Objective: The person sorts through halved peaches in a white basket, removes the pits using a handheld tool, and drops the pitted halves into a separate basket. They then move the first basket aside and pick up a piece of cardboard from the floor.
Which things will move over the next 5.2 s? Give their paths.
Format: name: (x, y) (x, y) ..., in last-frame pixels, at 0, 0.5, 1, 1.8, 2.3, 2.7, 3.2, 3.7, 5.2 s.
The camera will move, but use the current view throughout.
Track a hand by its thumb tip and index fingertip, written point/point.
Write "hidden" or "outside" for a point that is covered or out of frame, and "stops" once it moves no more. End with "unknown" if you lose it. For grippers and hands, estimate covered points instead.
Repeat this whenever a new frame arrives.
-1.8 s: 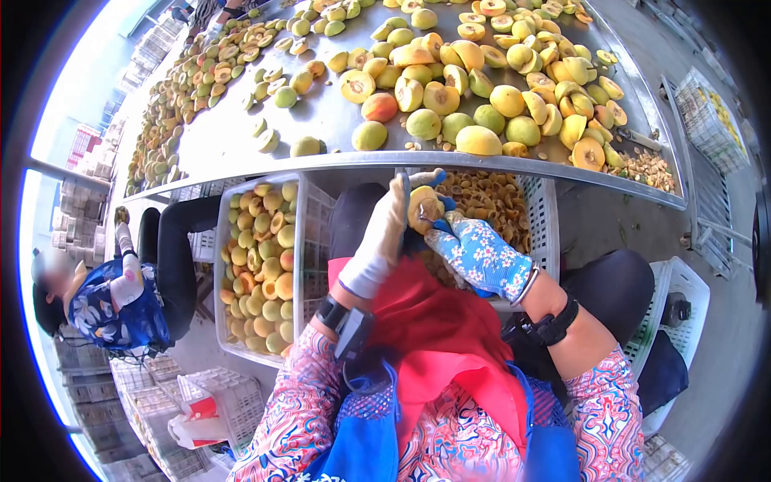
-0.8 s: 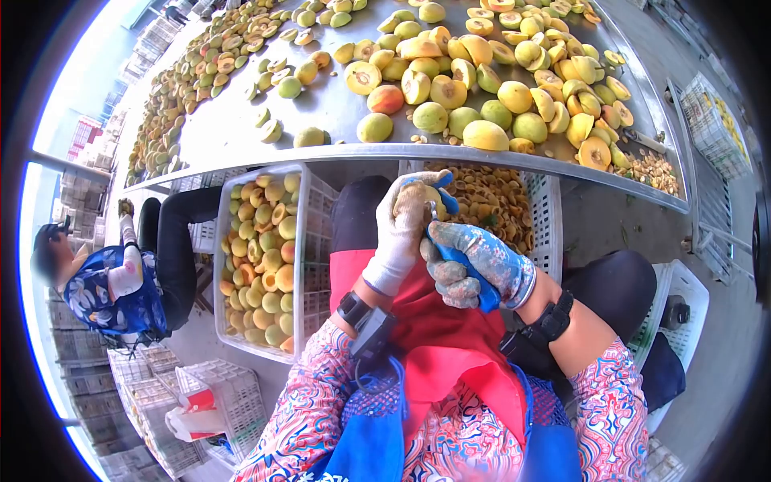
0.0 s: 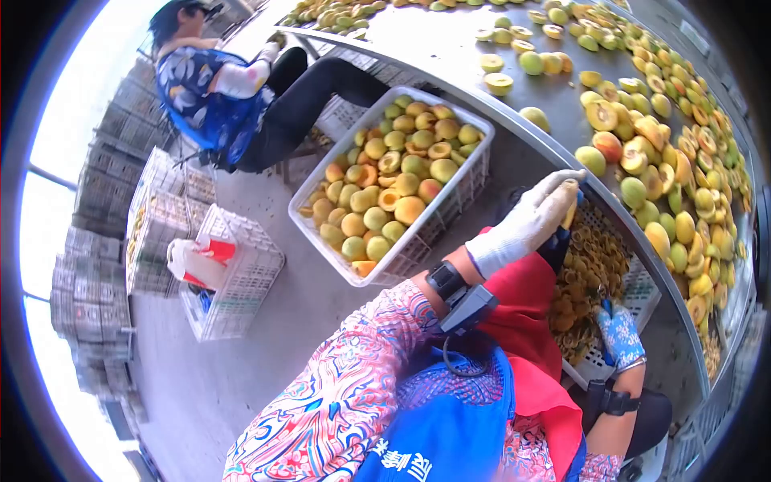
blue-handled pitting tool: (607, 308) (587, 320) (588, 327) (590, 313) (624, 285) (621, 283) (626, 319) (615, 325) (576, 306)
yellow peach half: (569, 207) (313, 218) hidden hidden hidden hidden hidden hidden hidden
yellow-green peach half: (589, 160) (589, 160) (589, 160) (593, 162) (614, 247) (623, 255) (617, 256) (614, 238) hidden
left hand: (570, 186)/(581, 177) (322, 220)/(305, 205) (314, 219)/(311, 204) (606, 170)/(598, 146) (626, 204)/(638, 239) (639, 243)/(641, 247) (635, 242)/(638, 243) (629, 250)/(622, 227) (319, 183)/(316, 179)
right hand: (597, 310)/(600, 309) (576, 321)/(583, 329) (577, 339)/(583, 336) (583, 317)/(586, 316) (615, 289)/(621, 283) (612, 283)/(608, 277) (633, 291)/(617, 310) (621, 289)/(613, 297) (564, 307)/(570, 310)

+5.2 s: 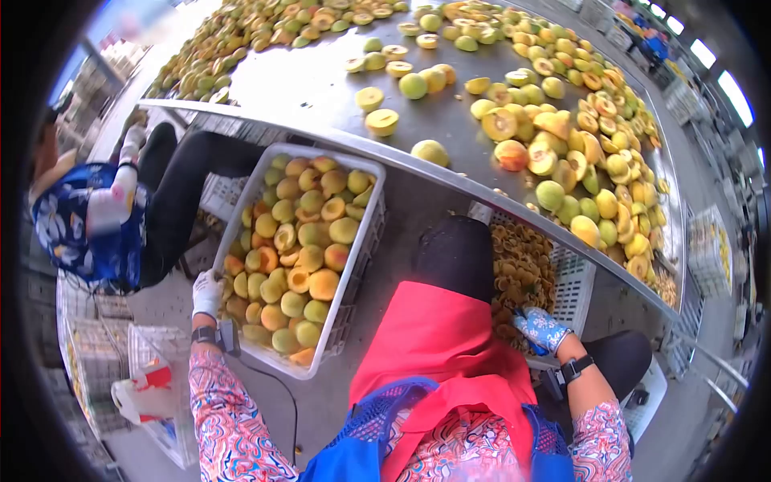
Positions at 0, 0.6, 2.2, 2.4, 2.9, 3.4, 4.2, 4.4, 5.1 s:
blue-handled pitting tool: (522, 315) (541, 308) (559, 285) (542, 294) (539, 290) (551, 310) (552, 323) (555, 320) (539, 321)
red-blushed peach half: (511, 155) (518, 157) (529, 273) (527, 272) (531, 266) (537, 264) (546, 268) (548, 272) (380, 207)
left hand: (222, 280)/(217, 275) (524, 173)/(529, 150) (551, 275)/(549, 255) (541, 255)/(541, 250) (542, 257)/(540, 251) (550, 263)/(551, 252) (556, 275)/(556, 261) (560, 277)/(562, 264) (397, 205)/(383, 194)
right hand: (511, 322)/(516, 319) (534, 320)/(531, 316) (549, 292)/(551, 284) (536, 300)/(538, 292) (530, 298)/(529, 294) (539, 299)/(541, 305) (549, 299)/(543, 311) (552, 302)/(545, 315) (528, 312)/(530, 314)

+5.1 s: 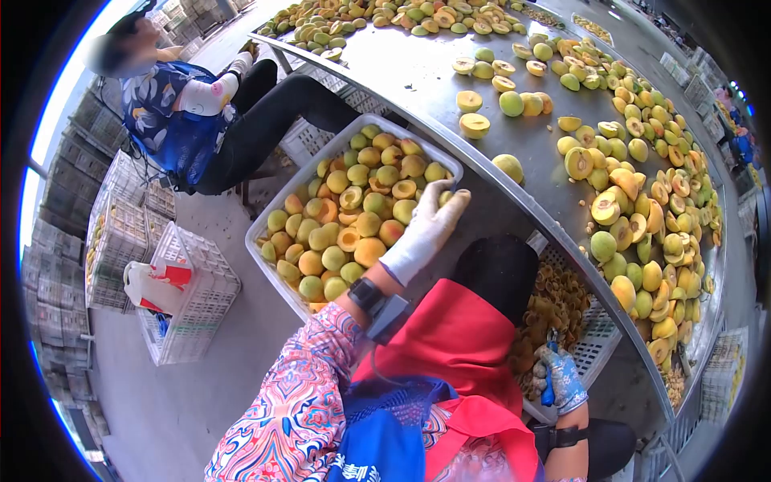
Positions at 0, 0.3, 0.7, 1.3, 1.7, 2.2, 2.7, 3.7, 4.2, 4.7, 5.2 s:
blue-handled pitting tool: (551, 361) (541, 359) (531, 356) (532, 359) (531, 371) (531, 364) (529, 354) (527, 351) (527, 353) (527, 354) hidden
red-blushed peach half: (448, 199) (441, 194) (433, 190) stops
left hand: (465, 199)/(455, 188) (431, 187)/(429, 165) (428, 179)/(426, 166) (423, 162)/(415, 142) (409, 149)/(407, 143) (406, 154)/(409, 147) (401, 140)/(398, 130) (408, 155)/(409, 144) (410, 145)/(407, 140) (396, 146)/(398, 138) (400, 152)/(401, 142)
right hand: (544, 349)/(545, 352) (529, 353)/(532, 359) (519, 350)/(518, 355) (522, 345)/(518, 346) (519, 355)/(517, 359) (520, 349)/(520, 350) (520, 348)/(519, 351) (517, 349)/(518, 350) (517, 351)/(518, 352) (516, 354)/(521, 354) (515, 349)/(518, 348)

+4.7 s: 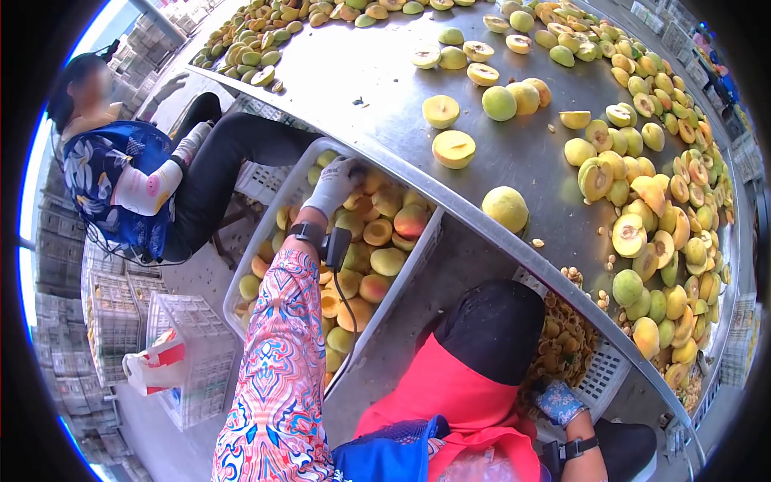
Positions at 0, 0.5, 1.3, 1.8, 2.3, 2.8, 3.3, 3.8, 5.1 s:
blue-handled pitting tool: (541, 388) hidden hidden hidden (543, 392) (550, 392) (546, 405) (589, 403) (574, 459)
yellow peach half: (579, 152) (579, 152) (579, 152) (579, 152) (579, 152) (579, 152) (604, 190) (625, 255) (596, 393)
left hand: (359, 176)/(361, 165) (367, 180)/(365, 167) (433, 196)/(412, 168) (357, 202)/(357, 184) (359, 200)/(354, 183) (571, 188)/(578, 168) (626, 224)/(621, 186) (658, 268)/(658, 243) (606, 411)/(618, 388)
right hand: (529, 393)/(535, 386) (528, 389)/(531, 383) (531, 389)/(534, 384) (532, 399)/(536, 392) (534, 401)/(540, 393) (541, 406)/(544, 399) (543, 417)/(539, 408) (579, 421)/(582, 400) (577, 433)/(569, 440)

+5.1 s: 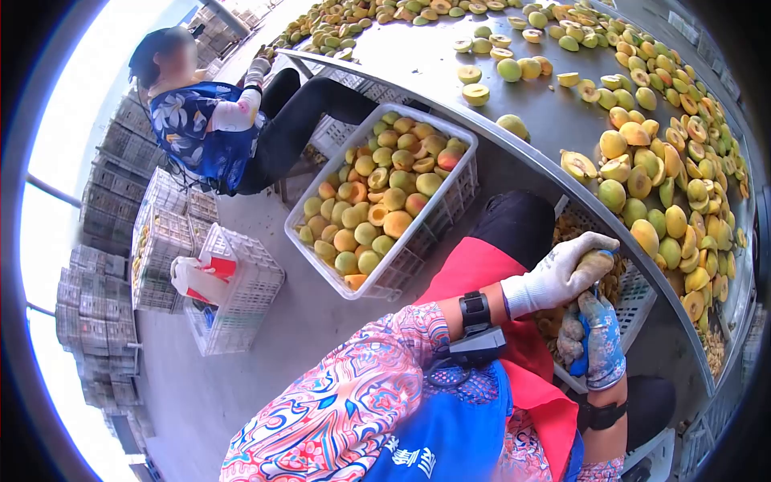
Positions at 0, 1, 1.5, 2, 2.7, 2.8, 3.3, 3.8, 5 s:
yellow peach half: (596, 263) (505, 181) (369, 152) hidden hidden hidden hidden hidden hidden
left hand: (603, 261)/(613, 247) (508, 177)/(513, 174) (372, 147)/(360, 137) (369, 140)/(366, 135) (419, 168)/(410, 147) (423, 169)/(413, 149) (425, 168)/(416, 146) (356, 165)/(346, 154) (347, 195)/(353, 177)
right hand: (582, 294)/(576, 304) (570, 326)/(579, 331) (560, 336)/(562, 331) (564, 341)/(566, 337) (559, 330)/(563, 330) (559, 329)/(563, 328) (559, 322)/(564, 323) stops

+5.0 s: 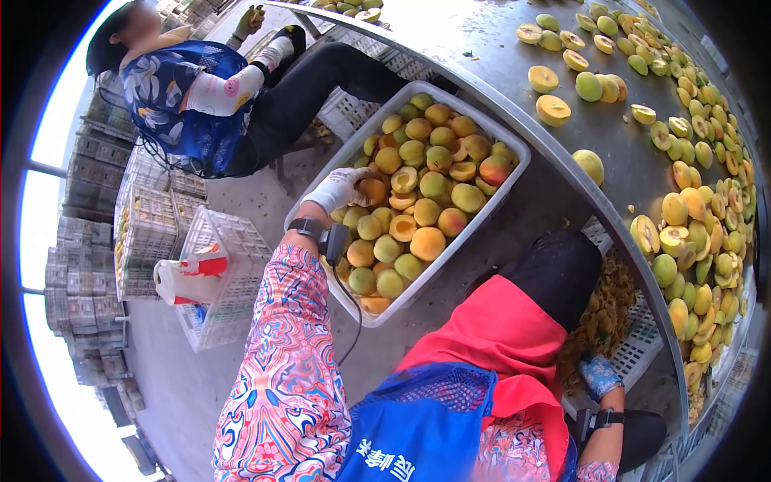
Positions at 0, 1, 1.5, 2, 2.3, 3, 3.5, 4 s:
left hand: (367, 201)/(374, 177) (392, 205)/(396, 187) (387, 208)/(392, 183) (384, 201)/(391, 191) (384, 191)/(383, 175) (341, 186)/(340, 174) (345, 181)/(347, 169) (393, 188)/(372, 164)
right hand: (580, 364)/(582, 358) (580, 363)/(581, 356) (579, 361)/(580, 357) (577, 359)/(578, 355) (579, 358)/(581, 352) (580, 355)/(585, 351) (578, 358)/(582, 355) (600, 298)/(599, 297)

